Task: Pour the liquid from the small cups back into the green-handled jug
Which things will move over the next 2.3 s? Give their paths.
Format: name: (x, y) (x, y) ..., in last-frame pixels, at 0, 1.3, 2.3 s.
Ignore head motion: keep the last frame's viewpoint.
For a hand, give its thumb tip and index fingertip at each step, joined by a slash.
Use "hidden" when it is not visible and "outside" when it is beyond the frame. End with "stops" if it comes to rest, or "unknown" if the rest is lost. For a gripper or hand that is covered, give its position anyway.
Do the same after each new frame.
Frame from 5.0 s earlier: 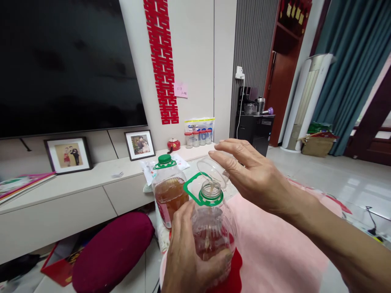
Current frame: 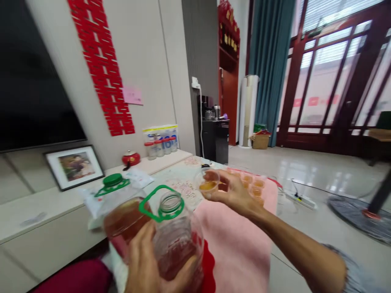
small clear plastic cup: (208, 182) (177, 178) (170, 181)
right hand: (203, 196)/(202, 176) (185, 182)/(170, 167) (187, 178)/(162, 170)

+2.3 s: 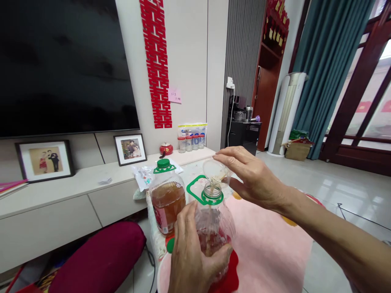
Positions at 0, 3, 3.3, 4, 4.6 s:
small clear plastic cup: hidden (237, 190) (240, 192) (240, 192) (231, 173)
right hand: (230, 173)/(213, 162) (239, 200)/(241, 200) (238, 190)/(240, 189) (234, 189)/(237, 184) (227, 184)/(226, 165)

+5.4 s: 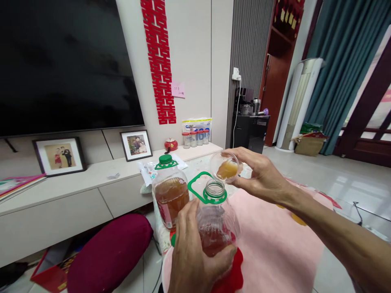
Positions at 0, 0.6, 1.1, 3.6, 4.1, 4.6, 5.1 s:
small clear plastic cup: (301, 219) (301, 219) (301, 219) (301, 219) (301, 219) (302, 218) (265, 192)
right hand: (224, 177)/(220, 156) (230, 171)/(217, 156) (233, 170)/(215, 156) (214, 188)/(220, 170) (304, 217)/(318, 210) (300, 213)/(306, 207) (259, 197)/(259, 181)

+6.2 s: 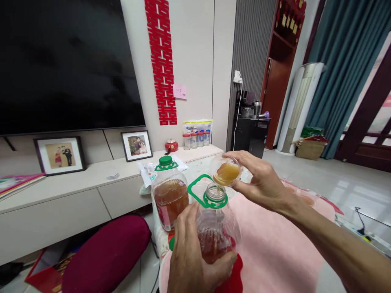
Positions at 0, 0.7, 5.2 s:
right hand: (228, 177)/(222, 159) (234, 174)/(219, 160) (213, 194)/(211, 179)

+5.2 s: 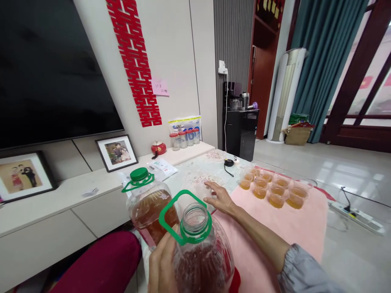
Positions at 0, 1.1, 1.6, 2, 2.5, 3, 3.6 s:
small clear plastic cup: (276, 198) (276, 198) (278, 198) (281, 208) (252, 192) (213, 185) (204, 189)
right hand: (204, 200)/(201, 183) (280, 207)/(283, 201) (271, 198)/(276, 196) (272, 202)/(276, 201) (244, 202)/(245, 180) (216, 194)/(208, 169) (218, 190)/(198, 177)

